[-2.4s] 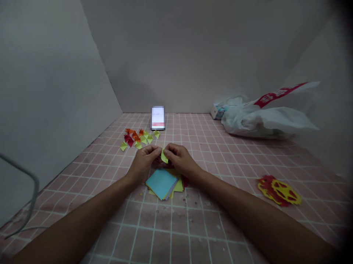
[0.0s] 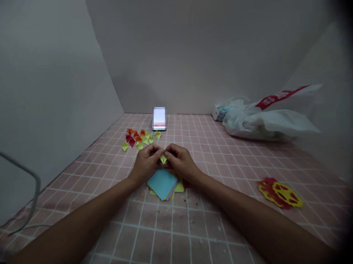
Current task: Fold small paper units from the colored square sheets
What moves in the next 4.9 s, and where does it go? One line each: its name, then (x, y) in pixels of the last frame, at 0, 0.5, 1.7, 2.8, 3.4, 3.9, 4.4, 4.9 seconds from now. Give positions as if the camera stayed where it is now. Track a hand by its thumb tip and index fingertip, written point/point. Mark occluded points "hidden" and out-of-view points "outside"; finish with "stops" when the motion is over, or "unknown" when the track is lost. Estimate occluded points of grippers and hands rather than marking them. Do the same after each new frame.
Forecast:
small yellow folded paper: (163, 158) (164, 158) (166, 161) (162, 149) (162, 150) (161, 150) (161, 151) (164, 149)
left hand: (165, 150)/(162, 154) (166, 151)/(164, 153) (168, 155)/(167, 158) (163, 149)/(161, 151) (162, 150)/(160, 150) (161, 148)/(158, 145) (163, 150)/(162, 149) (166, 152)/(163, 150)
right hand: (163, 153)/(166, 158) (165, 151)/(166, 155) (166, 149)/(169, 154) (166, 151)/(170, 151) (164, 150)/(167, 156) (167, 149)/(167, 150) (163, 151)/(165, 156) (165, 151)/(167, 155)

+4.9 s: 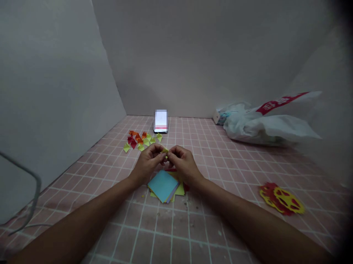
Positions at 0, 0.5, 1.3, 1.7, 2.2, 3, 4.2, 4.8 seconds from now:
left hand: (168, 154)/(165, 152) (167, 155)/(164, 152) (166, 156)/(164, 153) (166, 151)/(165, 154) (170, 155)/(168, 160) (171, 159)/(165, 163) (165, 150)/(161, 161) (165, 150)/(160, 159)
right hand: (166, 153)/(168, 157) (166, 153)/(168, 157) (165, 152)/(168, 158) (166, 151)/(169, 157) (168, 150)/(172, 156) (171, 147)/(173, 157) (166, 152)/(169, 158) (164, 152)/(167, 157)

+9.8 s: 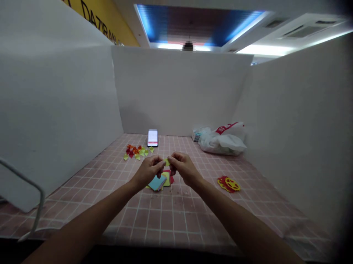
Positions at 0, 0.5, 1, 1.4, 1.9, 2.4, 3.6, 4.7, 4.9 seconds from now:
small yellow folded paper: (167, 162) (153, 198) (152, 208) (155, 205) (162, 189) (169, 180) (156, 174) (158, 196) (154, 233)
left hand: (168, 163)/(163, 168) (153, 211)/(147, 194) (152, 212)/(149, 215) (155, 209)/(155, 209) (163, 186)/(161, 192) (171, 177)/(168, 181) (157, 172)/(155, 176) (160, 197)/(158, 200) (160, 231)/(157, 233)
right hand: (167, 157)/(172, 164) (157, 191)/(165, 203) (152, 218)/(156, 220) (154, 206)/(160, 212) (162, 188)/(166, 190) (170, 175)/(170, 177) (172, 179)/(168, 176) (164, 188)/(161, 187) (157, 228)/(159, 220)

